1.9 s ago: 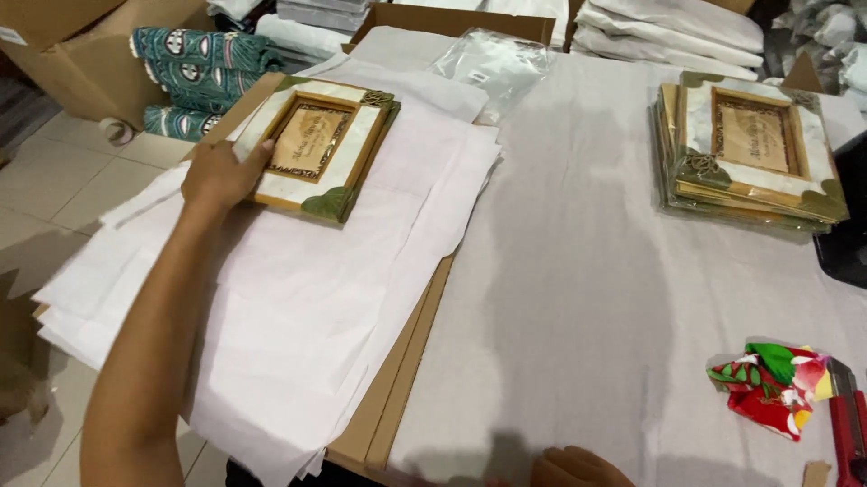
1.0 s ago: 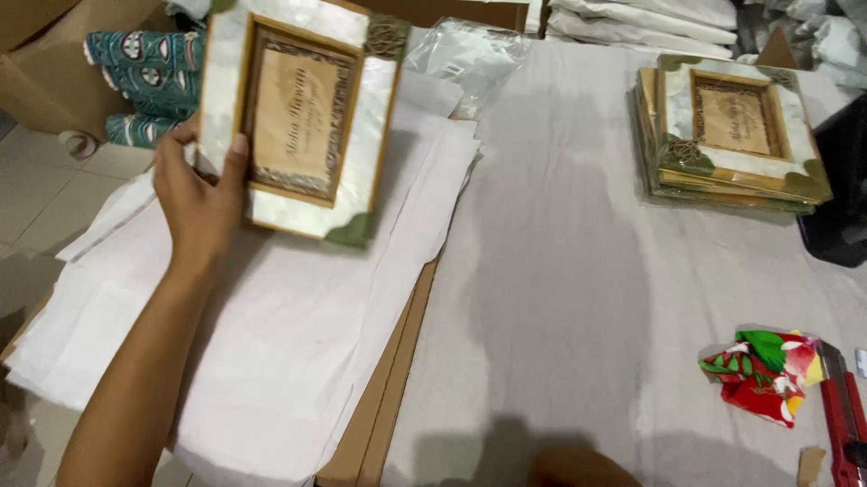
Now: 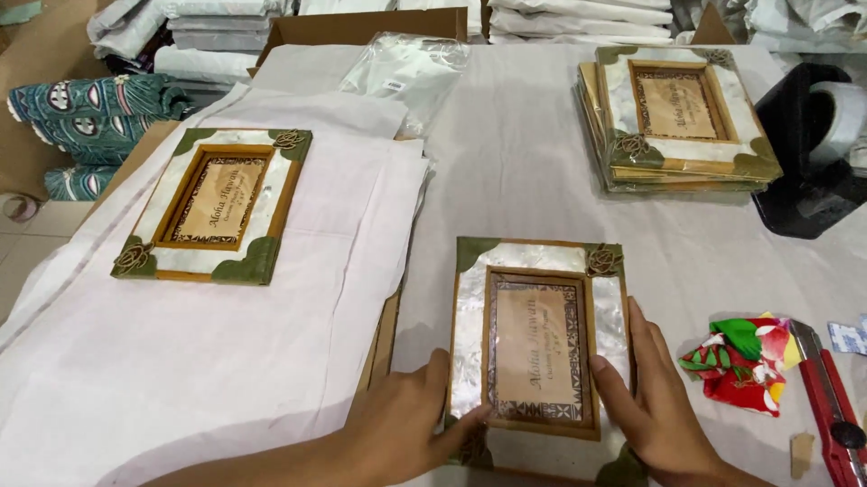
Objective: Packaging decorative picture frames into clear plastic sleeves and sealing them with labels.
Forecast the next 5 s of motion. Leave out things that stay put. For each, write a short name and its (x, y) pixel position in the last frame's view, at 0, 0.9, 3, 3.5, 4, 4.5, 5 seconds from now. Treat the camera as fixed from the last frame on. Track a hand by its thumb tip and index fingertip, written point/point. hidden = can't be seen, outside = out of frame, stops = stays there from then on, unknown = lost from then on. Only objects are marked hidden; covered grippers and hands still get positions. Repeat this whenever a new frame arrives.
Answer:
small yellow label: (790, 349) hidden outside outside outside outside outside
red and green floral cloth: (740, 361) (736, 357) (726, 306) stops
right hand: (602, 356)/(617, 290) (773, 335)/(755, 303) outside outside outside outside outside

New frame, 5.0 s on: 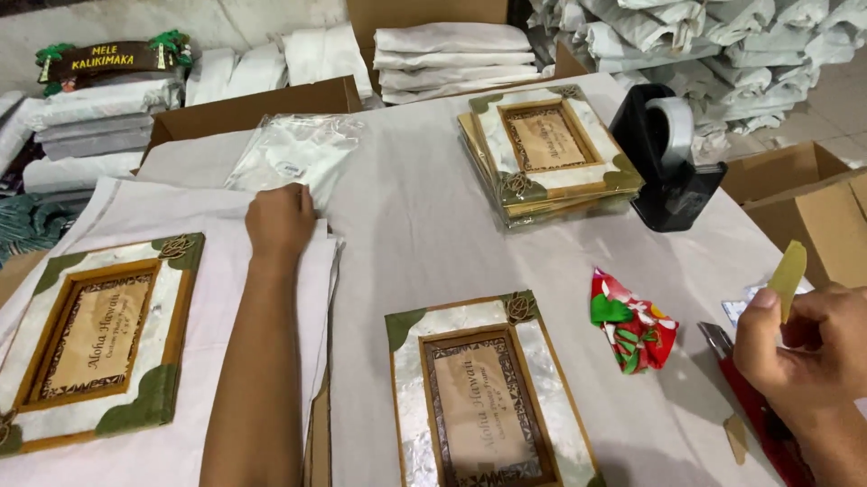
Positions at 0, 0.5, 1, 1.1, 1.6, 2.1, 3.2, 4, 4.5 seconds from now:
clear plastic sleeve: (298, 156) (299, 141) (267, 120) (269, 106) (423, 130) (418, 223) (496, 331) (383, 306) (372, 295)
small yellow label: (787, 277) (765, 263) (659, 293) (643, 297) (637, 296) (643, 305) (660, 314) stops
left hand: (303, 193)/(304, 210) (278, 162)/(275, 163) (241, 110)/(229, 116) (237, 95)/(226, 109) (207, 33)/(258, 78) (171, 185)/(236, 235) (432, 453)/(430, 395) (330, 397)/(322, 360) (320, 386)/(319, 356)
right hand: (764, 290)/(795, 338) (744, 277)/(769, 308) (665, 302)/(688, 317) (654, 313)/(678, 323) (645, 315)/(663, 319) (636, 319)/(667, 312) (615, 390)/(615, 310) outside/(495, 472) outside

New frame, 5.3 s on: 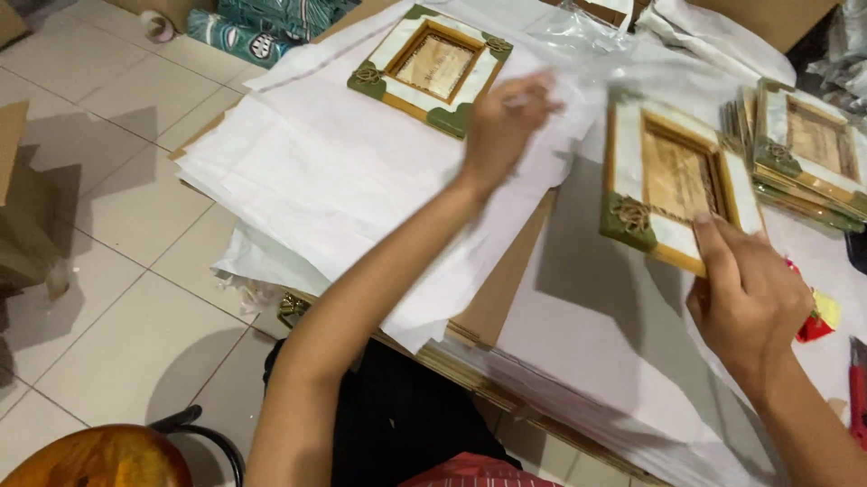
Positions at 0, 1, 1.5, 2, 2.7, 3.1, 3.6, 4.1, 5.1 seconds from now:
pearl picture frame with green corners: (681, 180) (465, 226) (462, 215) (466, 202) (472, 197) (473, 199) (477, 196) (486, 187) (486, 178)
clear plastic sleeve: (603, 68) (417, 60) (421, 53) (424, 53) (431, 58) (430, 63) (430, 61) (432, 57) (435, 42)
left hand: (546, 98)/(553, 86) (366, 99)/(358, 92) (374, 99)/(367, 95) (363, 101)/(365, 100) (383, 108)/(379, 103) (387, 103)/(377, 101) (381, 101)/(373, 93) (381, 100)/(375, 88) (396, 105)/(392, 101)
right hand: (733, 267)/(698, 224) (519, 249)/(517, 250) (517, 235)/(518, 233) (525, 228)/(523, 220) (529, 220)/(522, 225) (533, 221)/(526, 224) (539, 217)/(535, 220) (549, 214)/(546, 200) (534, 206)/(530, 201)

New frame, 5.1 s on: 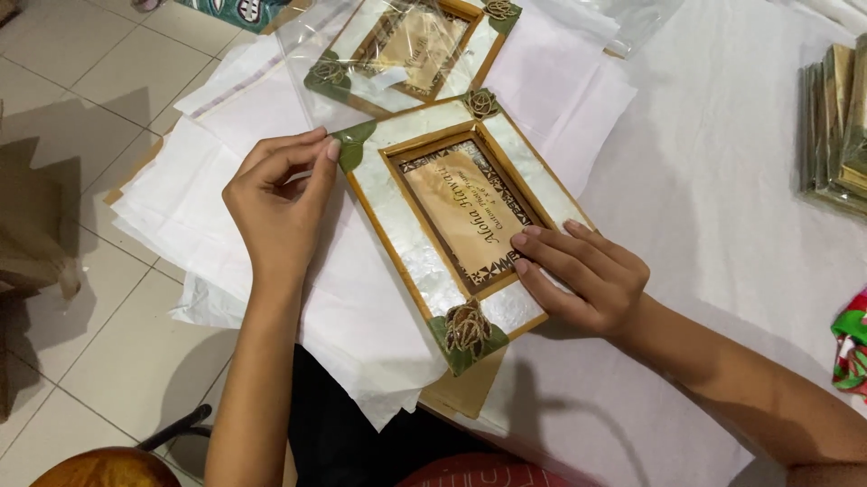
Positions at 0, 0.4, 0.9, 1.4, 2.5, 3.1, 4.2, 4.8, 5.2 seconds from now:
pearl picture frame with green corners: (467, 216) (462, 213) (447, 212) (458, 233) (451, 225) (449, 228) (453, 228) stops
clear plastic sleeve: (377, 57) (376, 58) (378, 49) (413, 71) (400, 50) (402, 49) (399, 58) (398, 64) (398, 67)
left hand: (333, 148)/(328, 142) (344, 151)/(325, 146) (338, 146)/(328, 140) (355, 161)/(343, 145) (347, 150)/(334, 126) (347, 150)/(332, 133) (345, 156)/(339, 142) stops
right hand: (520, 270)/(512, 272) (513, 269)/(502, 269) (502, 292)/(482, 281) (544, 117)/(528, 107) (505, 122)/(508, 92) (495, 152)/(509, 114) (497, 136)/(502, 98) (500, 137)/(501, 89) (504, 137)/(492, 100)

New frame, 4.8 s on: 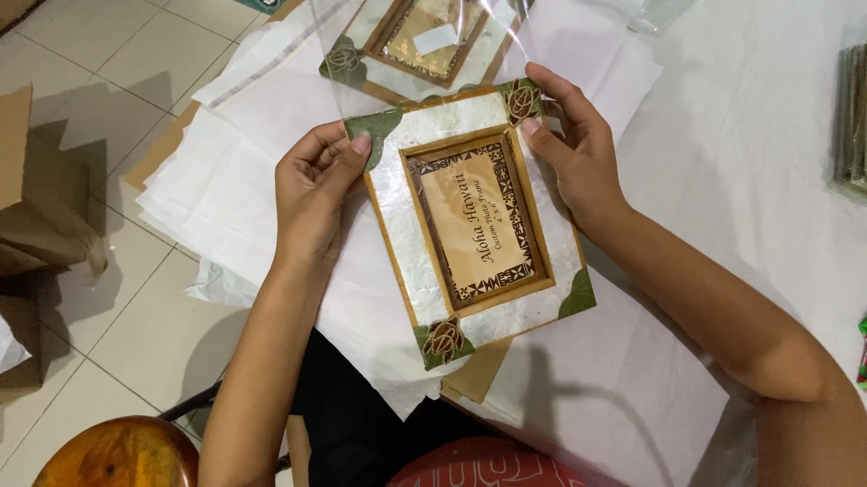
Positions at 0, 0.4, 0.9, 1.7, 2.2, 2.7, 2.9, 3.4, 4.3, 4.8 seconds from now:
pearl picture frame with green corners: (475, 221) (475, 221) (474, 223) (478, 222) (481, 221) (486, 220) (488, 223) (582, 288) (810, 350) (788, 313)
clear plastic sleeve: (420, 43) (420, 46) (416, 47) (413, 47) (426, 44) (436, 48) (442, 51) (624, 136) outside outside
left hand: (365, 143)/(357, 127) (365, 145)/(357, 127) (364, 145)/(355, 128) (367, 146)/(356, 129) (373, 146)/(363, 129) (380, 147)/(368, 128) (380, 149)/(368, 129) (495, 198)/(480, 128) (755, 246)/(781, 185) (691, 231)/(683, 170)
right hand: (525, 124)/(528, 71) (529, 124)/(519, 83) (514, 131)/(497, 85) (518, 123)/(518, 75) (519, 127)/(536, 79) (524, 127)/(546, 88) (531, 129)/(553, 83) (708, 190)/(795, 165) outside outside

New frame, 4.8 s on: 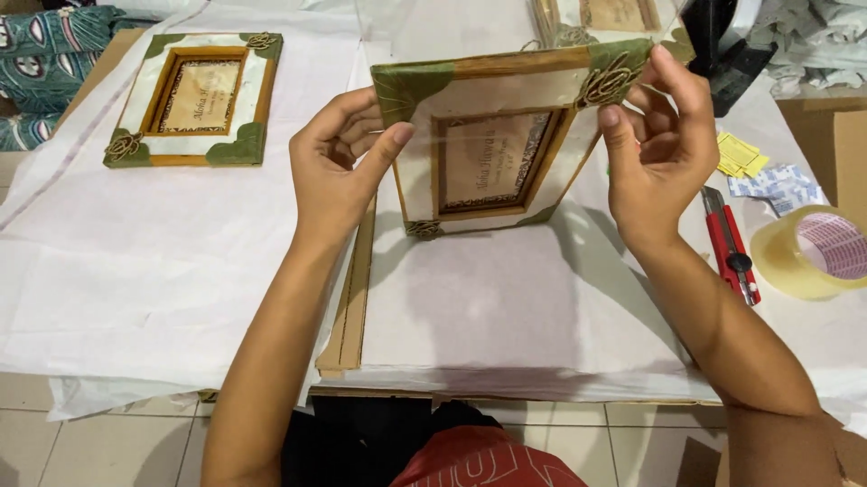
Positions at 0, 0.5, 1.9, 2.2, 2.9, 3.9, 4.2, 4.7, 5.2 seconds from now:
pearl picture frame with green corners: (496, 157) (488, 152) hidden (444, 188) (476, 211) (476, 209) (476, 218) (477, 237) (478, 245)
clear plastic sleeve: (522, 41) (495, 27) hidden hidden (483, 54) (480, 50) (476, 62) (476, 97) (476, 105)
right hand: (613, 105)/(659, 59) (614, 86)/(619, 53) unknown

